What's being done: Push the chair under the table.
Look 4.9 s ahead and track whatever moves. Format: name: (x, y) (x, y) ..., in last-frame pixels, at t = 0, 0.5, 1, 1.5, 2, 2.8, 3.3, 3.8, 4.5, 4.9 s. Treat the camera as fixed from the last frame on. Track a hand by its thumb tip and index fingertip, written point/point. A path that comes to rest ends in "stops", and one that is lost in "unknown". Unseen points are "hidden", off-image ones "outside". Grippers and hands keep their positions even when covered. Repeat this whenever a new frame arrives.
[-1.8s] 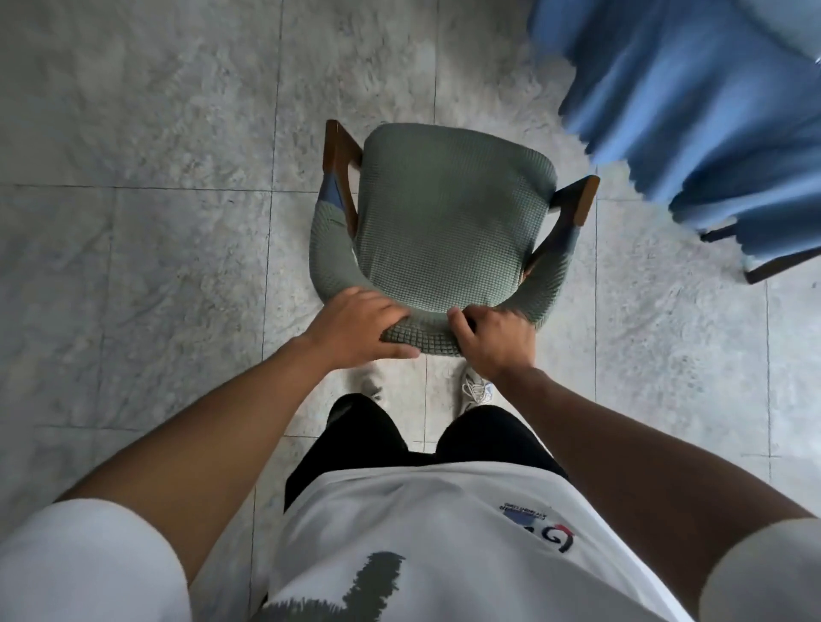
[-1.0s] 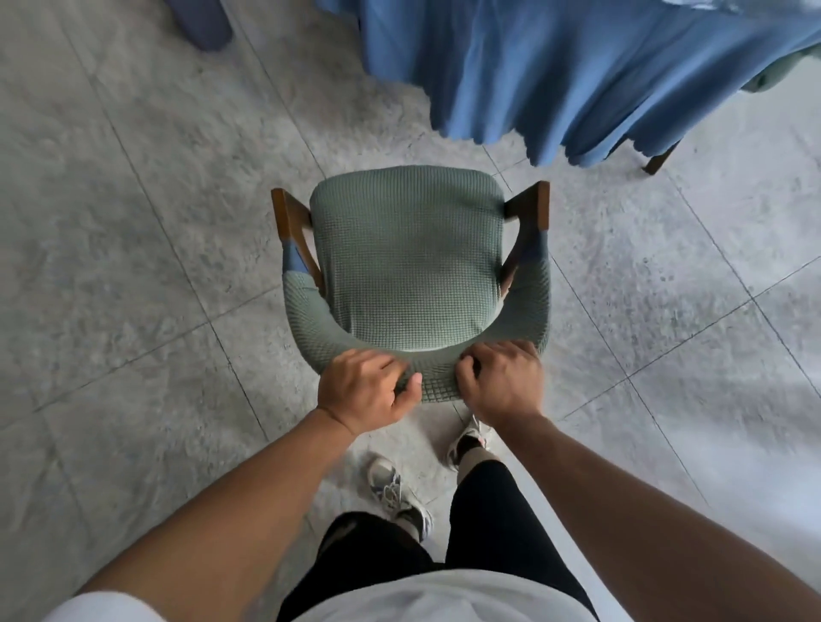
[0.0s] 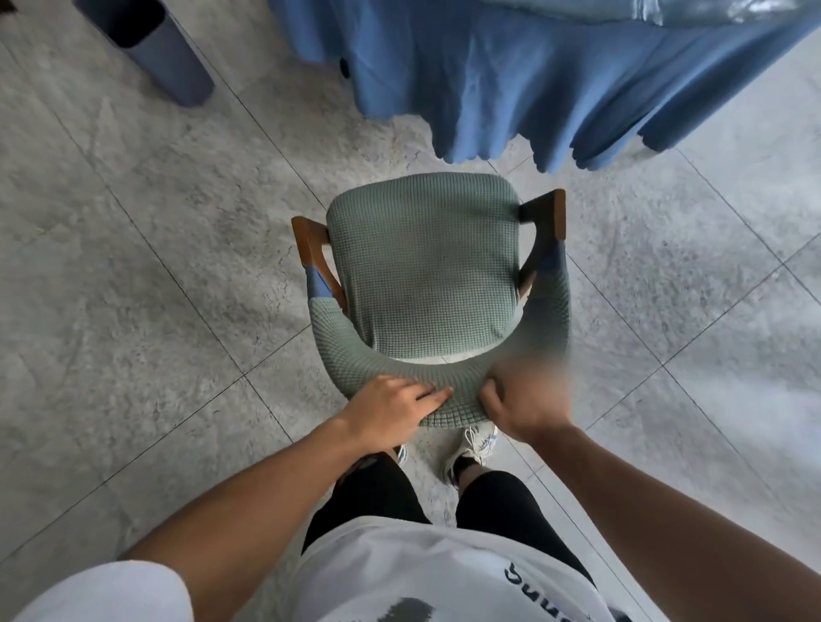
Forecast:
green upholstered wooden armchair: (434, 292) (436, 286) (447, 280) (442, 254) (433, 215) (443, 115) (469, 65) (473, 36) stops
left hand: (418, 401)/(447, 382) (416, 403)/(446, 379) (405, 384)/(439, 372) (400, 372)/(422, 330) (404, 301)/(411, 265) (415, 148)/(416, 119) (441, 51)/(444, 3) outside outside outside
right hand: (488, 378)/(497, 389) (492, 368)/(504, 388) (486, 369)/(496, 393) (468, 335)/(476, 355) (455, 290)/(460, 306) (476, 160)/(477, 165) (511, 65)/(527, 28) outside (516, 3)/outside outside

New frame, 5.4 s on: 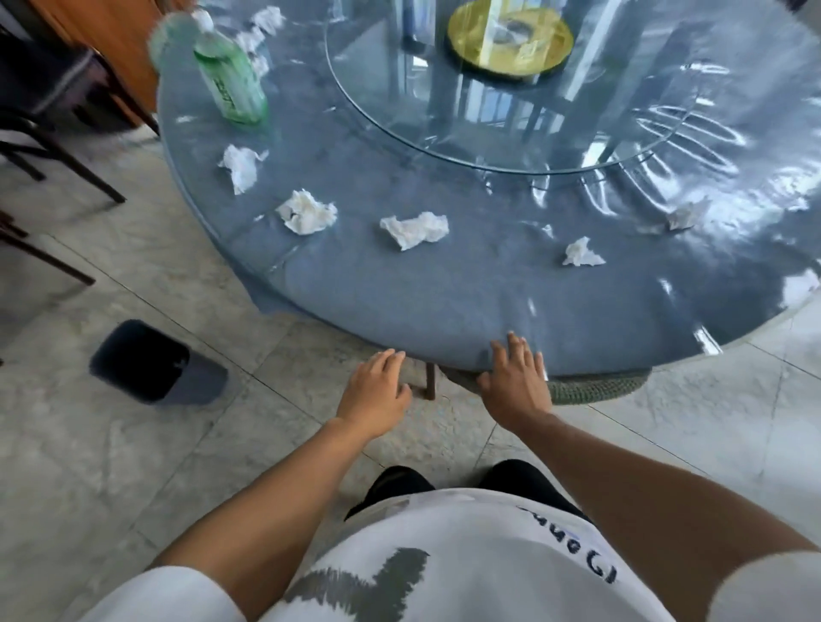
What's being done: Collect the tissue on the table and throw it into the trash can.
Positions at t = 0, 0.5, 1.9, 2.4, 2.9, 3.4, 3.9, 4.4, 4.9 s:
crumpled white tissue: (414, 230) (414, 230) (267, 229) (227, 213) (213, 168) (177, 165) (155, 110) (168, 73) (194, 51)
left hand: (405, 383)/(397, 352) (333, 311)/(319, 286) (260, 227)/(264, 227) (222, 214)/(231, 204) (210, 159)/(219, 168) (178, 153)/(181, 152) (158, 93)/(164, 104) (170, 61)/(167, 59) (196, 43)/(196, 41)
right hand: (486, 377)/(494, 343) (404, 293)/(410, 268) (279, 205)/(275, 215) (301, 218)/(303, 213) (207, 168)/(194, 157) (232, 165)/(234, 166) (147, 102)/(137, 97) (198, 59)/(205, 59) (247, 67)/(260, 73)

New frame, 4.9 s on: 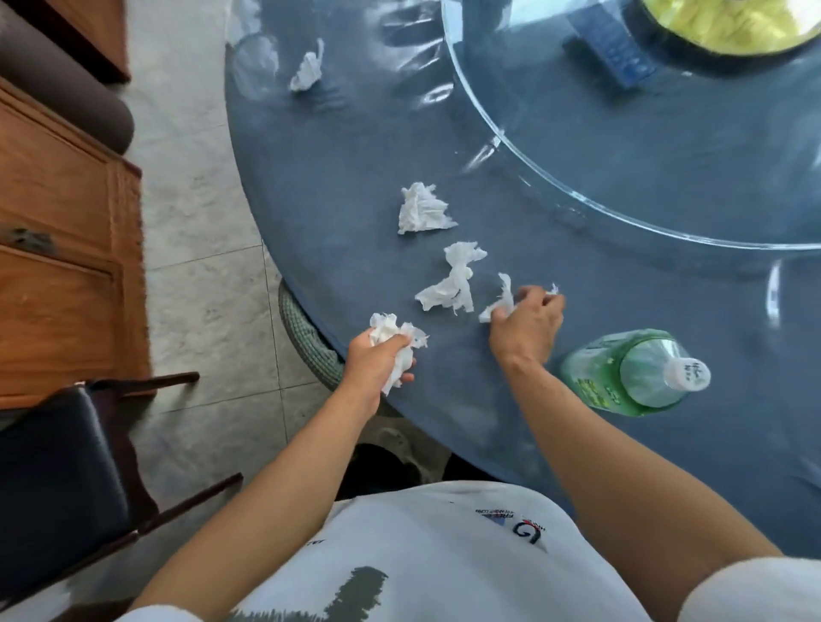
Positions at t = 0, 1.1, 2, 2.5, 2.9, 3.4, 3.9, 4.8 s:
crumpled white tissue: (398, 344) (350, 271) (294, 177) (243, 138) (225, 72) (240, 74) (283, 169) (527, 498)
crumpled white tissue: (423, 209) (423, 209) (403, 213) (261, 154) hidden hidden hidden hidden
crumpled white tissue: (308, 69) (308, 69) (308, 69) (308, 69) (307, 67) (294, 86) hidden hidden
left hand: (408, 337)/(403, 334) (369, 259)/(361, 259) (311, 167)/(306, 170) (257, 140)/(271, 152) (236, 87)/(233, 71) (252, 82)/(253, 78) (291, 193)/(297, 184) (525, 519)/(527, 499)
right hand: (506, 309)/(518, 299) (447, 287)/(459, 260) (386, 218)/(398, 218) (238, 147)/(256, 138) (295, 78)/(312, 63) (282, 87)/(293, 86) (275, 199)/(271, 176) (511, 549)/(558, 565)

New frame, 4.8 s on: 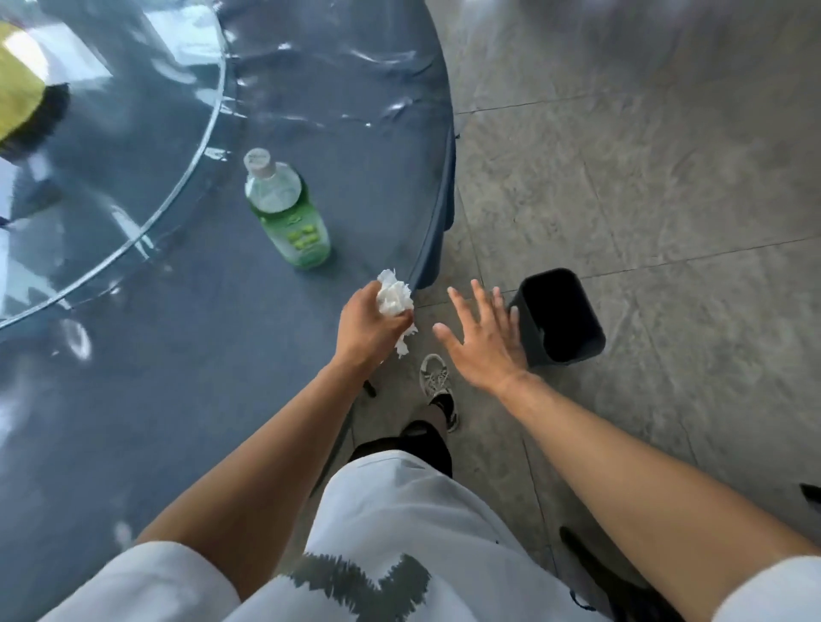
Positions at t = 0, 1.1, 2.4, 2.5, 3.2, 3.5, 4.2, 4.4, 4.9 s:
crumpled white tissue: (395, 300) (416, 41) outside outside outside outside outside outside outside
left hand: (411, 303)/(397, 300) (430, 45)/(418, 52) outside outside outside outside outside outside outside
right hand: (442, 316)/(456, 281) (450, 45)/(445, 26) outside outside outside outside outside outside outside

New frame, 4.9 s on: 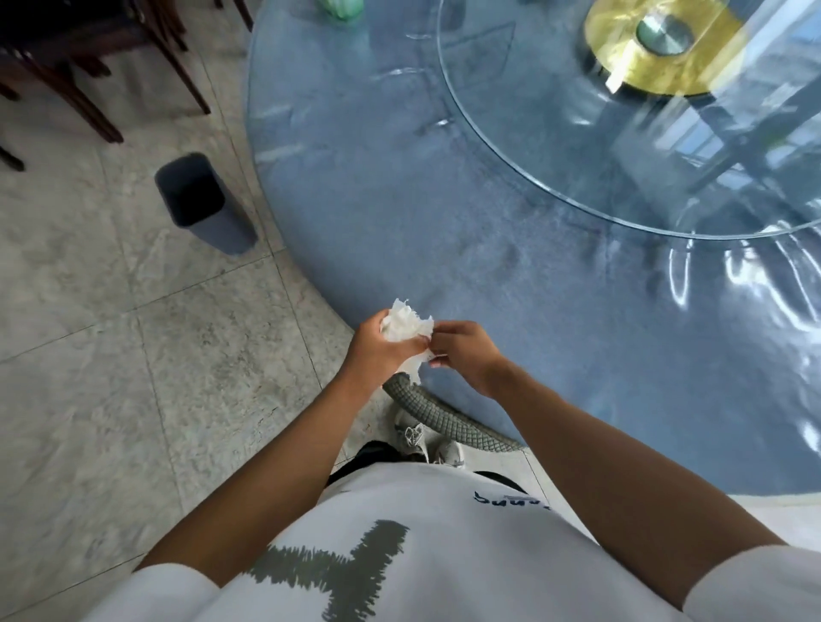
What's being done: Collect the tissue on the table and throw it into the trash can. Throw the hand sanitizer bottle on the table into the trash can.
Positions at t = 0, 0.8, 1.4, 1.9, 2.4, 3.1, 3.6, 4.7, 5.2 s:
crumpled white tissue: (407, 328) (194, 355) (82, 265) (40, 146) (111, 136) (195, 192) (209, 204) stops
left hand: (426, 345)/(411, 329) (212, 355)/(183, 348) (91, 265)/(87, 267) (47, 146)/(44, 150) (101, 137)/(104, 137) (189, 194)/(196, 189) (199, 204)/(212, 191) (62, 100)/(95, 84) (113, 97)/(142, 73)
right hand: (430, 349)/(417, 346) (245, 341)/(265, 308) (99, 255)/(124, 230) (69, 147)/(97, 138) (104, 123)/(145, 126) (184, 190)/(207, 190) (189, 202)/(215, 203) (66, 101)/(112, 107) (113, 116)/(164, 125)

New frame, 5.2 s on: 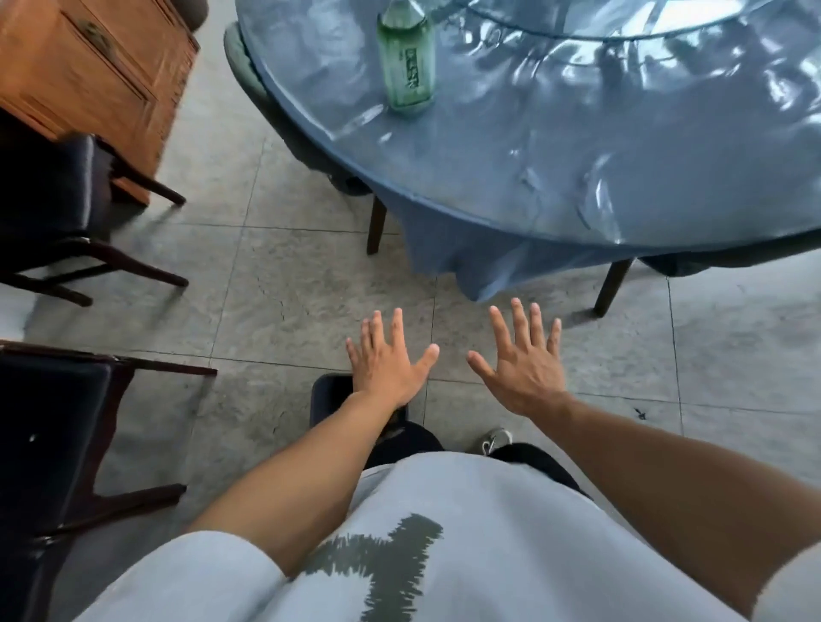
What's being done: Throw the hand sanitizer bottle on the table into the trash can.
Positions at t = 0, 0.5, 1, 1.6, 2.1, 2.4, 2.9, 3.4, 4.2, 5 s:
green bottle with white cap: (407, 58) (407, 58) (407, 58) (407, 58) (407, 55) (405, 54) (378, 104) (327, 241) (298, 410) (333, 415)
left hand: (433, 344)/(394, 309) (433, 252)/(390, 228) (413, 157)/(370, 143) (409, 81)/(356, 51) (409, 67)/(385, 40) (409, 64)/(385, 32) (396, 122)/(355, 99) (353, 258)/(305, 236) (311, 427)/(275, 423) (331, 425)/(316, 430)
right hand: (471, 351)/(498, 306) (485, 247)/(506, 209) (472, 128)/(494, 96) (429, 70)/(444, 14) (409, 66)/(432, 17) (410, 65)/(431, 14) (399, 119)/(394, 62) (354, 254)/(336, 188) (321, 418)/(293, 375) (341, 420)/(340, 397)

